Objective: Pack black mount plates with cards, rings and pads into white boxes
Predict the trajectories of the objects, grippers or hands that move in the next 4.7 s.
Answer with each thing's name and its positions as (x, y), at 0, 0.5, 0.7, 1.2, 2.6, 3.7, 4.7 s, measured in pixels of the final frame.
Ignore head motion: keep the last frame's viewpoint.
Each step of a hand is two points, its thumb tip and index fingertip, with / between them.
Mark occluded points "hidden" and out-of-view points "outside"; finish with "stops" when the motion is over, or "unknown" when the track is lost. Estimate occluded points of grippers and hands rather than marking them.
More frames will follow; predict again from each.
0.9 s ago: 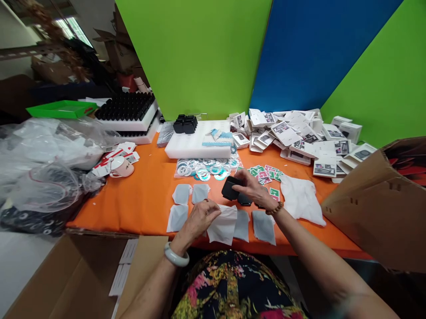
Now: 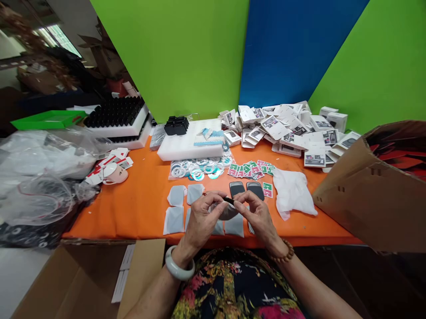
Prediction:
black mount plate: (228, 203) (232, 212) (232, 212) (230, 215) (223, 219) hidden hidden
white translucent sleeve: (227, 212) (231, 210) (232, 207) (230, 211) (224, 217) (214, 193) (214, 193)
left hand: (225, 202)/(227, 207) (226, 197)/(227, 200) (217, 200)/(216, 196) (227, 209)/(218, 204) (224, 210)/(220, 206) (207, 196)/(200, 189) (231, 198)/(224, 192)
right hand: (236, 202)/(238, 205) (230, 200)/(230, 205) (235, 190)/(233, 199) (232, 190)/(231, 199) (226, 209)/(219, 201) (229, 188)/(227, 183) (297, 183)/(292, 183)

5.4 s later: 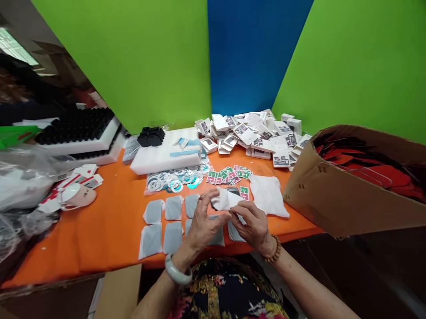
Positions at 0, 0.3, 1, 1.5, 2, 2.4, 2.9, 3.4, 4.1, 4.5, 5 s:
black mount plate: (216, 196) (216, 196) (216, 196) (216, 196) (216, 196) (216, 196) (216, 196) (216, 196) (215, 200) (218, 201) (222, 214)
white translucent sleeve: (226, 200) (223, 208) (220, 220) (222, 240) (220, 232) (219, 227) (213, 236) (215, 238) (207, 242) (208, 237) (214, 236)
white translucent sleeve: hidden hidden hidden hidden hidden (236, 216) (246, 243) (237, 244) (257, 215) (255, 216) (249, 238)
left hand: (227, 211)/(221, 196) (215, 208)/(217, 213) (213, 213)/(213, 221) (217, 222)/(211, 224) (213, 219)/(215, 223) (214, 220)/(209, 223) (213, 221)/(204, 225) (207, 218)/(202, 226) (202, 232)/(207, 234) (203, 228)/(207, 231) (210, 227)/(215, 231)
right hand: (235, 210)/(230, 211) (230, 205)/(231, 191) (222, 208)/(221, 217) (231, 213)/(229, 211) (229, 208)/(230, 219) (241, 200)/(240, 202) (222, 223)/(223, 216) (222, 213)/(229, 224) (220, 206)/(217, 196) (221, 199)/(219, 193) (227, 212)/(232, 208)

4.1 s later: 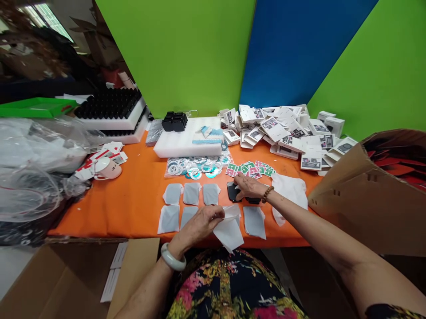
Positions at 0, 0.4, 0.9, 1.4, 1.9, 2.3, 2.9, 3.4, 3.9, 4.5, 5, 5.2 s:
black mount plate: (234, 191) (238, 193) (250, 205) (252, 213) (253, 216) (243, 213) (231, 214) (232, 214) (234, 194) hidden hidden hidden
white translucent sleeve: (228, 229) (229, 224) (240, 224) (251, 213) (254, 212) (244, 208) (232, 209) (232, 214) (234, 194) (232, 190) stops
white translucent sleeve: (278, 213) (277, 213) (278, 233) (279, 242) (270, 230) (264, 230) (248, 213) (255, 233) (255, 211) (253, 212) (236, 217) (234, 218)
left hand: (223, 218)/(227, 222) (224, 215)/(228, 219) (234, 215)/(239, 220) (244, 205)/(245, 210) (240, 198)/(242, 199) (238, 216)/(234, 203) (233, 214)/(233, 211) (232, 206)/(222, 202) (230, 199)/(220, 194) (224, 200)/(216, 197) (239, 207)/(234, 207) (236, 205)/(232, 209)
right hand: (238, 198)/(236, 187) (241, 191)/(239, 184) (255, 204)/(259, 200) (256, 208)/(259, 206) (249, 200)/(247, 207) (249, 194)/(245, 199) (239, 211)/(234, 199) (235, 202)/(236, 199) (237, 189)/(235, 182) (233, 185)/(235, 178) (244, 191)/(232, 187) (244, 194)/(231, 190)

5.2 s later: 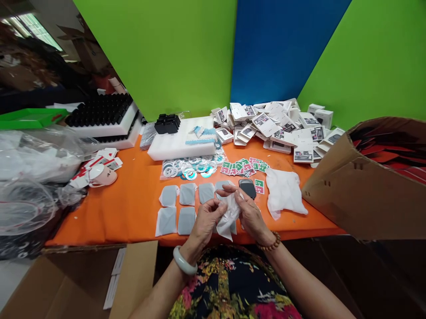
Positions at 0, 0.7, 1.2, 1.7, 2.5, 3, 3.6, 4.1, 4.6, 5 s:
black mount plate: (248, 188) (248, 188) (248, 189) (247, 191) (245, 202) (246, 206) (246, 216) (242, 211) (236, 217) (235, 211)
white translucent sleeve: (228, 215) (240, 235) (231, 225) (231, 227) (234, 211) (241, 214) (243, 213) (241, 205) (236, 210) (234, 212)
left hand: (228, 203)/(226, 207) (228, 203)/(224, 213) (226, 214)/(225, 219) (228, 214)/(230, 218) (239, 208)/(237, 212) (243, 207)/(241, 213) (244, 201)/(241, 206) (236, 213)/(234, 203) (237, 218)/(234, 212) (235, 208)/(231, 204)
right hand: (235, 191)/(224, 188) (243, 199)/(244, 213) (248, 196)/(244, 186) (249, 192)/(250, 186) (246, 202)/(249, 198) (248, 207)/(249, 209) (246, 210)/(248, 197) (246, 192)/(248, 198) (248, 192)/(249, 185) (238, 209)/(234, 194)

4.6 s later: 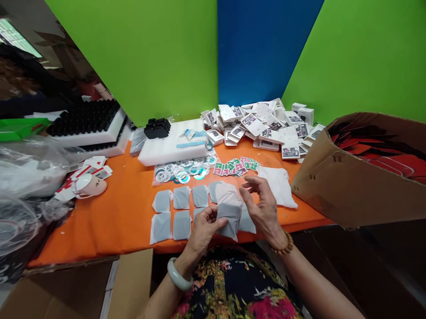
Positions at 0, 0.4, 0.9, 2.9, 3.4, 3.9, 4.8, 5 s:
white translucent sleeve: (228, 211) (227, 212) hidden (239, 191) stops
left hand: (229, 219)/(227, 212) (227, 208)/(223, 205) (236, 203)/(226, 195) unknown
right hand: (238, 192)/(239, 185) (230, 209)/(226, 194) unknown

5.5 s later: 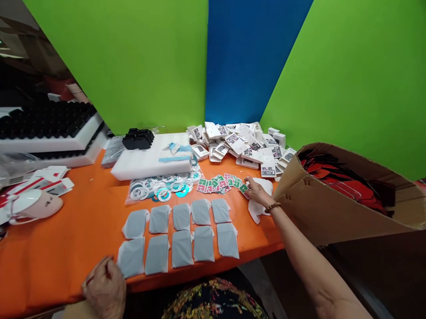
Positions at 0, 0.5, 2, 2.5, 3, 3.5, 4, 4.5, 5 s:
bunch of green and pink cards: (244, 188) (232, 180) (236, 178) (246, 180) (211, 216) (194, 221) (183, 223) (184, 221) (194, 236)
small bunch of green and pink cards: hidden hidden hidden hidden (206, 188) (206, 188) (203, 187) (197, 195) (200, 221)
left hand: (111, 261)/(115, 257) (112, 261)/(114, 258) (235, 202)/(233, 188) (235, 189)/(235, 187) (204, 204)/(208, 208) (189, 206)/(198, 207) (177, 205)/(189, 209) (184, 207)/(191, 208) (199, 227)/(203, 225)
right hand: (250, 191)/(244, 182) (234, 186)/(232, 176) (239, 183)/(236, 181) (240, 181)/(241, 178) (205, 215)/(207, 208) (199, 200)/(197, 203) (202, 193)/(204, 186) (195, 192)/(200, 192) (199, 220)/(203, 213)

